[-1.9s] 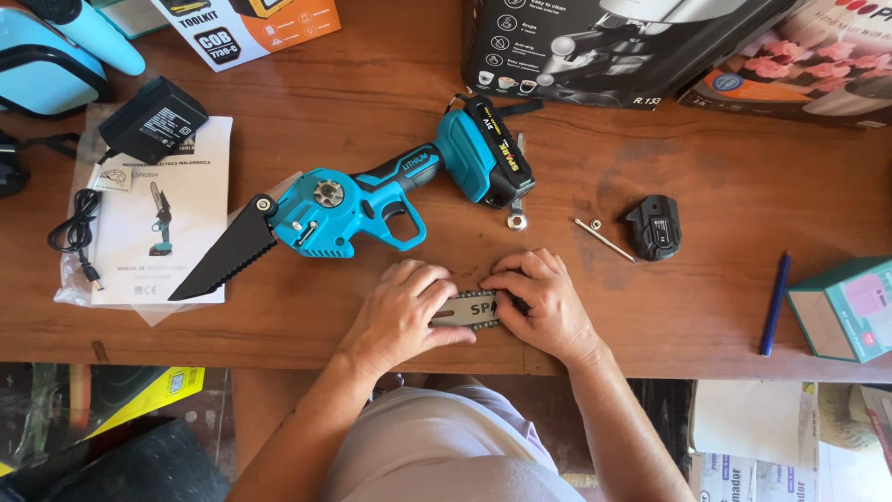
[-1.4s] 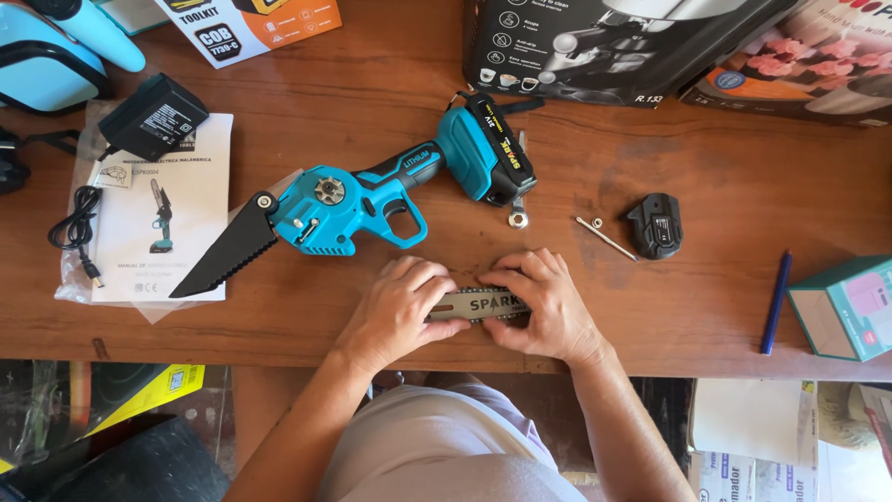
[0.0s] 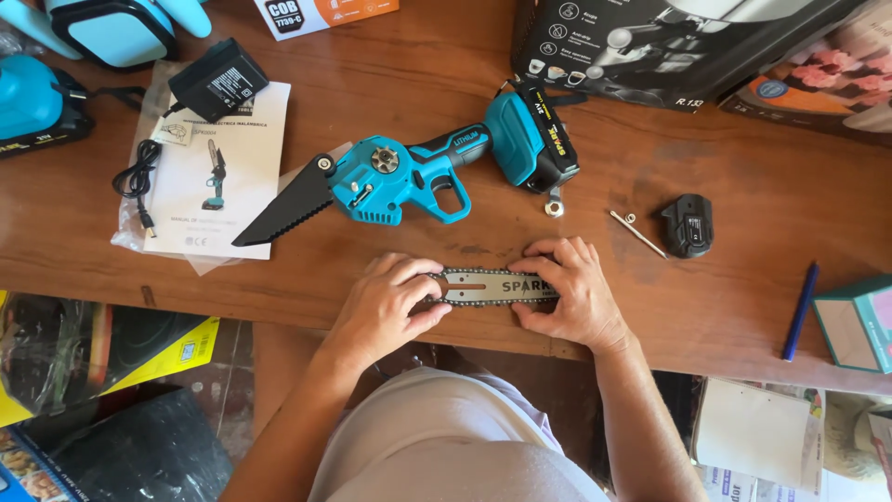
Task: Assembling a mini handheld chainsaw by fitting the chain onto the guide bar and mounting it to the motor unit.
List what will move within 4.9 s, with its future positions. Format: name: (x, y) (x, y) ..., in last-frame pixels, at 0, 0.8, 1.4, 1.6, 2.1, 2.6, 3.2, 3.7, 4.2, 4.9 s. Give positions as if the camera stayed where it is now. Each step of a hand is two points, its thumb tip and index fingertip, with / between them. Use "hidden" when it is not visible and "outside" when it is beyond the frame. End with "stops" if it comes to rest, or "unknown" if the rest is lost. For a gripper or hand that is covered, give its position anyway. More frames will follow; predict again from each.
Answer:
silver guide bar with saw chain: (510, 287) (513, 287) (516, 289) (517, 284) (518, 276) (517, 276) (519, 279) (531, 281) stops
left hand: (447, 307)/(434, 297) (474, 308)/(467, 260) (480, 310)/(476, 272) (495, 312)/(496, 270) (505, 299)/(505, 267) (505, 298)/(504, 265) (506, 298)/(506, 266) (508, 299)/(509, 266) (509, 300)/(511, 267) (498, 301)/(500, 262)
right hand: (515, 308)/(514, 270) (516, 308)/(518, 272) (519, 310)/(522, 276) (518, 304)/(524, 270) (516, 297)/(523, 263) (527, 301)/(534, 264) (529, 299)/(534, 266) (562, 300)/(571, 267) (582, 307)/(595, 269) (517, 299)/(519, 256)

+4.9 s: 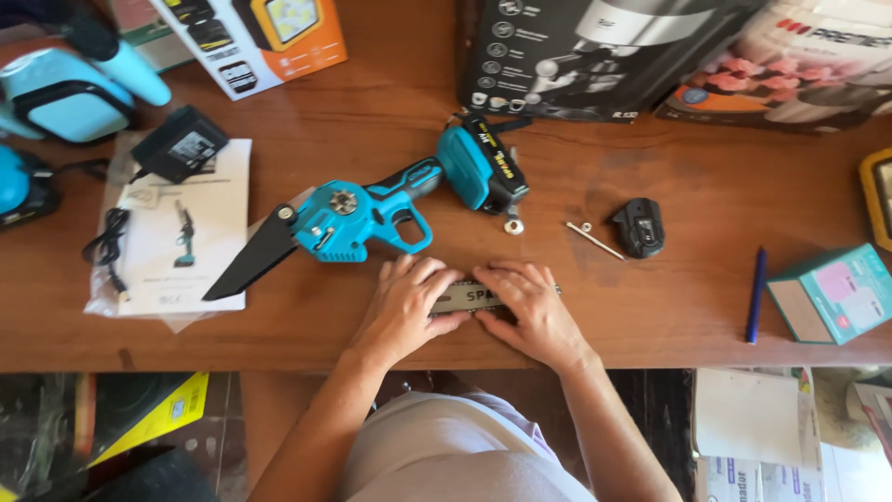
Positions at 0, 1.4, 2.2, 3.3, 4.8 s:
teal mini chainsaw motor unit: (374, 211) (374, 211) (374, 211) (374, 211) (390, 254)
left hand: (463, 317)/(460, 279) (426, 323)/(424, 276) (436, 328)/(434, 322) (356, 343)/(349, 334) (306, 373)/(281, 347)
right hand: (478, 313)/(474, 272) (456, 319)/(448, 273) (466, 335)/(464, 293) (510, 296)/(520, 268) (602, 275)/(612, 266)

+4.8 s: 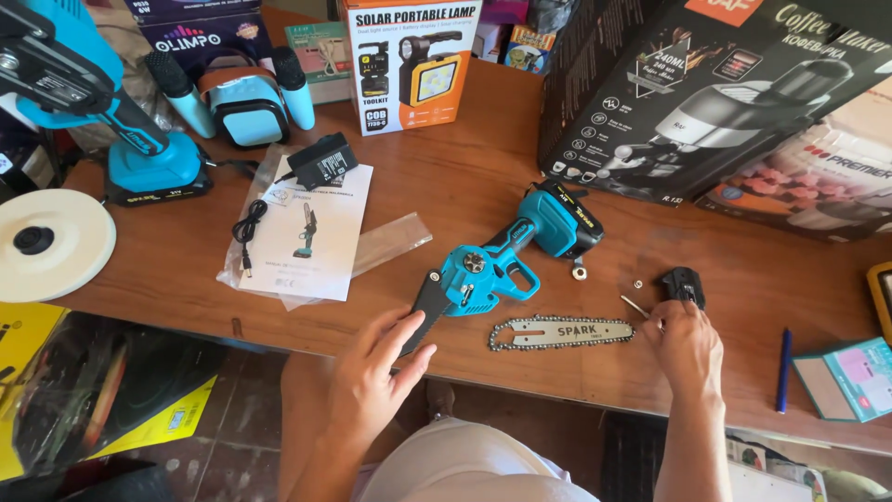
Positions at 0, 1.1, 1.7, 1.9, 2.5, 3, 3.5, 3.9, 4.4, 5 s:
thin metal screwdriver: (641, 310) (578, 337) (464, 339) (459, 335) (454, 330) (453, 331) (454, 325) stops
left hand: (429, 345)/(417, 317) (426, 361)/(382, 332) (410, 348)/(411, 339) (410, 349)/(409, 338) (412, 352)/(409, 336) (457, 383)/(439, 371) (446, 374)/(441, 367) (448, 374)/(437, 362) (437, 368)/(426, 366) (441, 367)/(429, 368)
right hand: (649, 325)/(658, 319) (566, 341)/(573, 337) (474, 380)/(453, 364) (465, 373)/(446, 358) (454, 373)/(433, 353) (456, 374)/(454, 357) (456, 366)/(449, 349) (448, 354)/(443, 342) stops

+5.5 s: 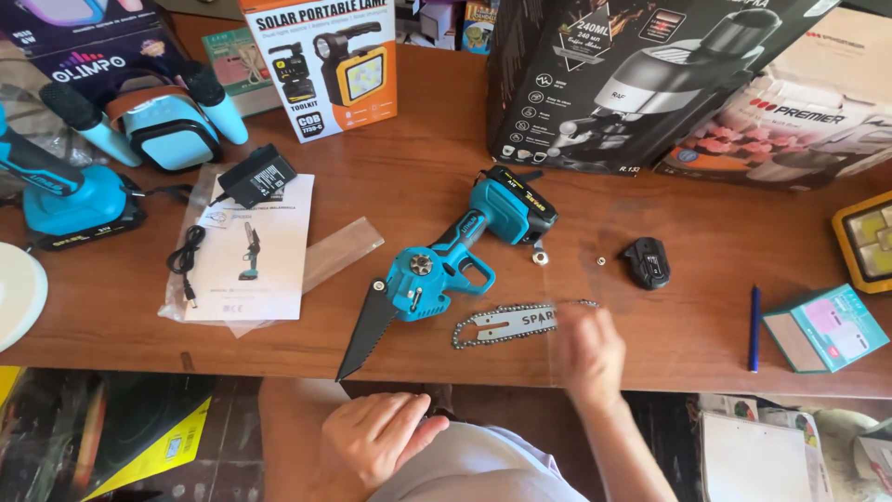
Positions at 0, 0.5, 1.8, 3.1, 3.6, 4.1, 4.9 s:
silver guide bar with saw chain: (521, 322) (521, 322) (540, 334) (536, 344) (548, 346) (514, 358) (454, 385)
thin metal screwdriver: (552, 328) (691, 304) (733, 364) stops
left hand: (446, 420)/(421, 403) (501, 391)/(483, 356) (514, 357)/(512, 336) (517, 367)/(511, 340) (531, 374)/(528, 325) (530, 405)/(517, 347) (491, 420)/(479, 353)
right hand: (566, 322)/(561, 312) (649, 323)/(647, 309) (588, 343)/(572, 308) (606, 347)/(597, 322) (624, 368)/(628, 315) (530, 374)/(482, 357) (490, 368)/(478, 348)

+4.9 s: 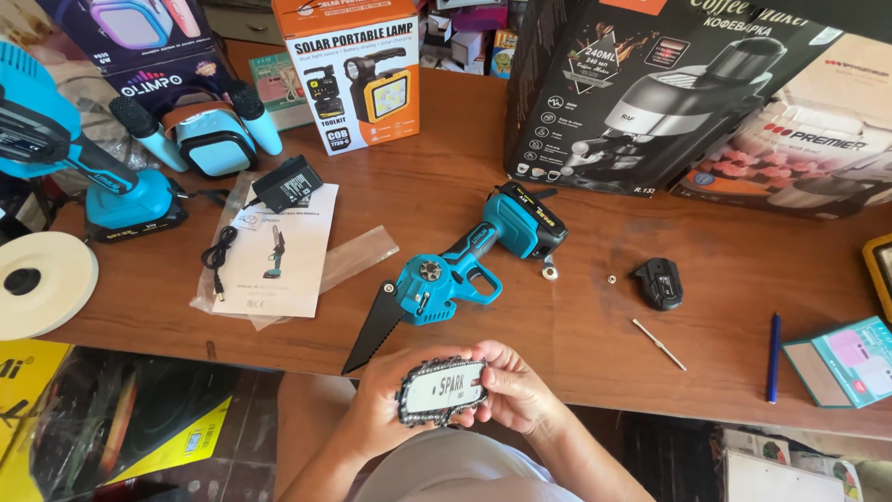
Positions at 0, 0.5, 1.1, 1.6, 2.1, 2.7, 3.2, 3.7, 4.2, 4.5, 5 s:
silver guide bar with saw chain: (446, 388) (459, 382) (464, 366) (463, 367) (448, 381) (441, 369) (433, 357) (440, 342) (449, 333) (452, 331) (458, 327)
left hand: (475, 420)/(465, 355) (465, 409)/(470, 351) (461, 429)/(457, 326) (463, 399)/(456, 322) (445, 421)/(448, 345) (438, 405)/(438, 343) (427, 376)/(432, 326) (427, 368)/(421, 351) (441, 357)/(429, 359) (440, 348)/(435, 342) (443, 354)/(435, 345)
right hand: (486, 377)/(476, 357) (486, 372)/(471, 356) (480, 370)/(475, 368) (481, 371)/(462, 360) (482, 374)/(471, 366) (474, 385)/(461, 371) (466, 395)/(460, 381) (467, 390)/(462, 380) (470, 385)/(466, 375) (473, 379)/(474, 368) (476, 376)/(476, 364)

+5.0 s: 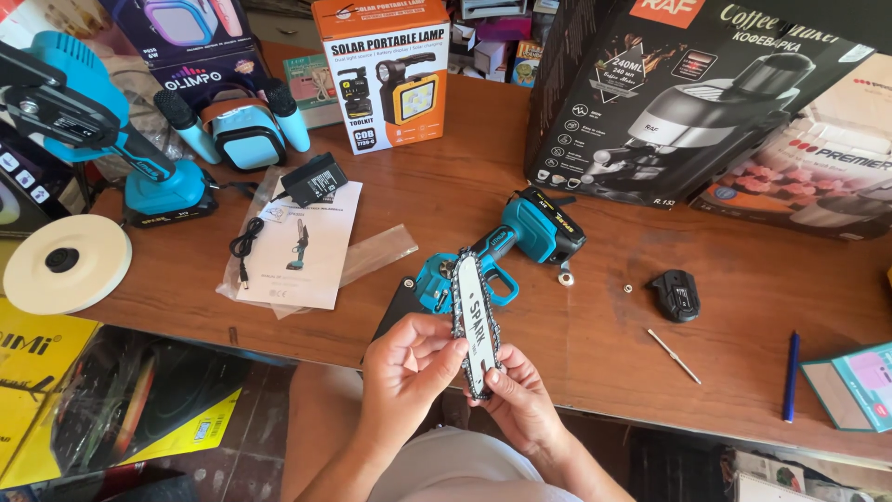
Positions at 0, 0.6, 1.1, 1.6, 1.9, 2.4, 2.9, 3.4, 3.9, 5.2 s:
silver guide bar with saw chain: (475, 325) (476, 327) (474, 327) (478, 323) (481, 328) (468, 335) (462, 341) (474, 357) (479, 363) (472, 348)
left hand: (462, 348)/(454, 339) (462, 352)/(455, 348) (464, 357)/(455, 352) (473, 369)/(460, 363) (471, 379)/(461, 371) (463, 381)/(458, 378) (457, 382)/(456, 377) (463, 387)/(458, 383) (464, 392)/(459, 386) (458, 386)/(460, 376)
right hand: (490, 375)/(490, 364) (495, 378)/(495, 368) (494, 378)/(493, 367) (495, 379)/(504, 373) (495, 384)/(507, 382) (485, 387)/(501, 389) (493, 399)/(492, 386) (514, 378)/(523, 346) (511, 377)/(530, 337) (497, 375)/(507, 344)

